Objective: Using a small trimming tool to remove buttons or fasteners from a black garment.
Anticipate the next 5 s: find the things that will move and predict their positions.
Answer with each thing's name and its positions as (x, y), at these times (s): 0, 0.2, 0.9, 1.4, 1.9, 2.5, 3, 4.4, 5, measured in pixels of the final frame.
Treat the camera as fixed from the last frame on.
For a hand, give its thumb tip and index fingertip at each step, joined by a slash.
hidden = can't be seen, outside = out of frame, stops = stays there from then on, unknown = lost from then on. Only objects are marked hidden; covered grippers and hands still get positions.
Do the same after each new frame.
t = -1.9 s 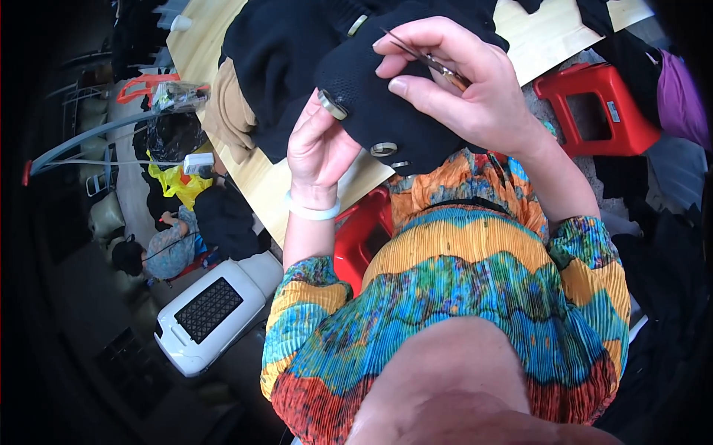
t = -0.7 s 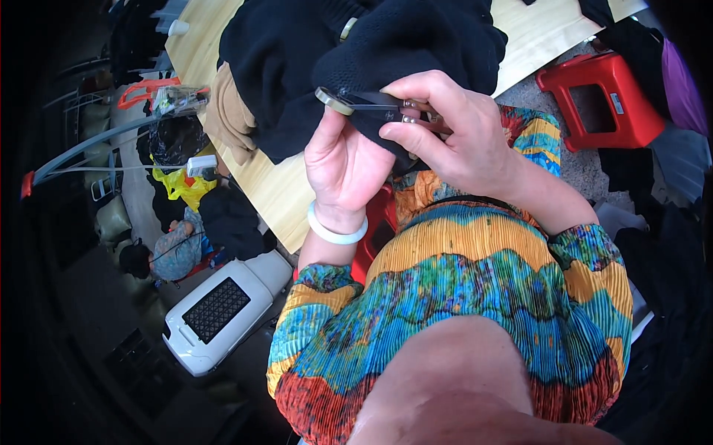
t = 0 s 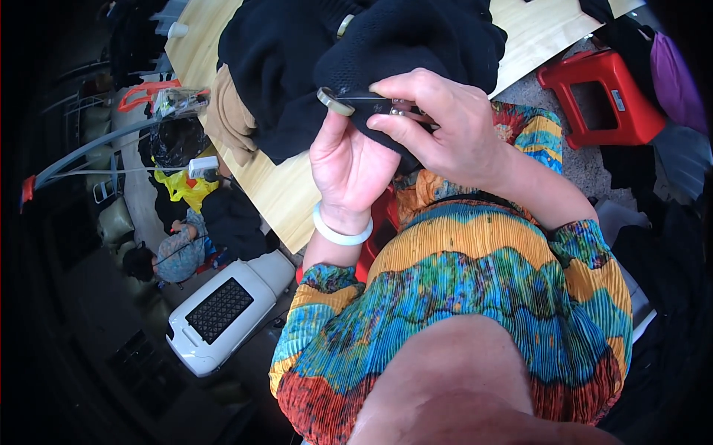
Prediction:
black knit garment with buttons: (356, 69) (356, 70) (361, 77) (357, 78) (363, 68) (358, 69) (368, 66) (361, 62) (363, 51)
small metal thread snips: (396, 107) (405, 91) (393, 25) (408, 16) (427, 77) (499, 64) (432, 115) (403, 98) (442, 74)
left hand: (322, 108)/(346, 82) (319, 110)/(343, 78) (324, 68)/(355, 54) (342, 111)/(358, 75) (355, 94)/(370, 72) (325, 109)/(339, 59) (339, 113)/(339, 68) (330, 109)/(358, 67) (360, 68)/(370, 64)
right hand: (379, 121)/(386, 94) (382, 113)/(390, 83) (367, 51)/(371, 11) (380, 29)/(387, 7) (403, 92)/(406, 59) (454, 78)/(453, 31) (419, 133)/(424, 110) (396, 110)/(391, 52) (411, 86)/(414, 60)

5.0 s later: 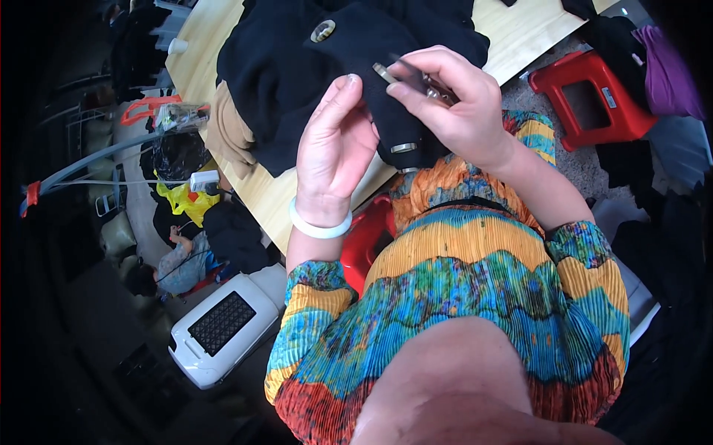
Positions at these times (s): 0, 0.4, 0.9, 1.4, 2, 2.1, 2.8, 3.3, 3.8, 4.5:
black knit garment with buttons: (351, 65) (352, 66) (346, 69) (345, 65) (343, 77) (348, 71) (365, 71) (363, 64) (364, 70) (364, 71)
small metal thread snips: (426, 82) (443, 60) (385, 45) (386, 23) (456, 82) (456, 96) (439, 35) (443, 110) (433, 113) (451, 69)
left hand: (349, 81)/(358, 76) (345, 83)/(362, 70) (288, 31)/(318, 11) (340, 108)/(334, 88) (305, 116)/(317, 82) (324, 108)/(338, 78) (370, 118)/(392, 105) (364, 116)/(371, 96) (362, 123)/(359, 90) (358, 122)/(356, 81)
right hand: (397, 95)/(398, 71) (413, 69)/(408, 56) (364, 71)/(359, 31) (347, 62)/(348, 21) (414, 106)/(416, 29) (406, 117)/(409, 47) (433, 42)/(422, 20) (438, 129)/(435, 106) (427, 129)/(424, 107) (438, 88)/(437, 72)

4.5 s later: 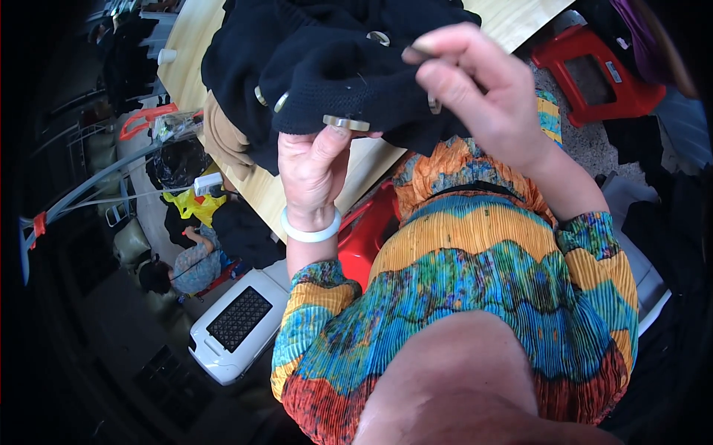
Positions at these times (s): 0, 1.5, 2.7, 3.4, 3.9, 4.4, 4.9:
small metal thread snips: (429, 58) (381, 44) (416, 46) (419, 99) (413, 96) (440, 54) (446, 84)
left hand: (336, 127)/(331, 82) (335, 111)/(335, 90) (352, 98)/(378, 93) (335, 113)/(338, 79) (347, 113)/(340, 84) (324, 116)/(337, 81) (327, 114)/(340, 85)
right hand: (416, 81)/(415, 63) (349, 75)/(349, 50) (390, 64)/(390, 40) (413, 119)/(415, 91) (410, 114)/(404, 88) (420, 70)/(418, 51) (416, 113)/(426, 48)

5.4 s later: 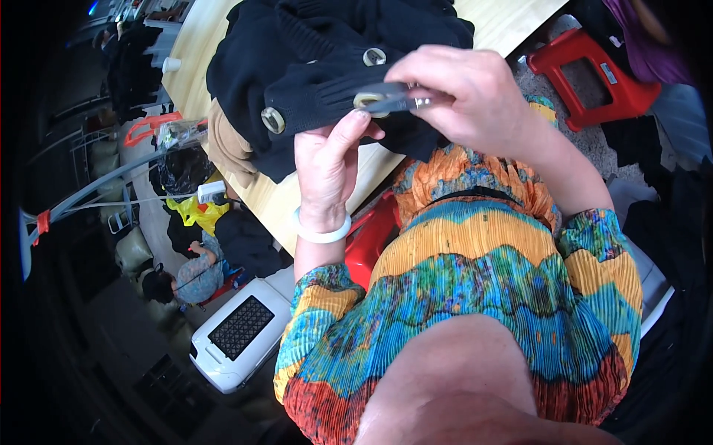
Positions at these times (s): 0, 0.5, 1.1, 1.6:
black knit garment with buttons: (336, 67) (338, 70) (338, 65) (368, 61)
small metal thread snips: (408, 97) (446, 98) (416, 90) hidden
left hand: (357, 114)/(355, 86) (342, 123)/(352, 97) (342, 84)/(381, 82) (334, 130)/(329, 126)
right hand: (407, 88)/(401, 78) (419, 102)/(417, 70) (404, 98)/(389, 68) (612, 15)/outside

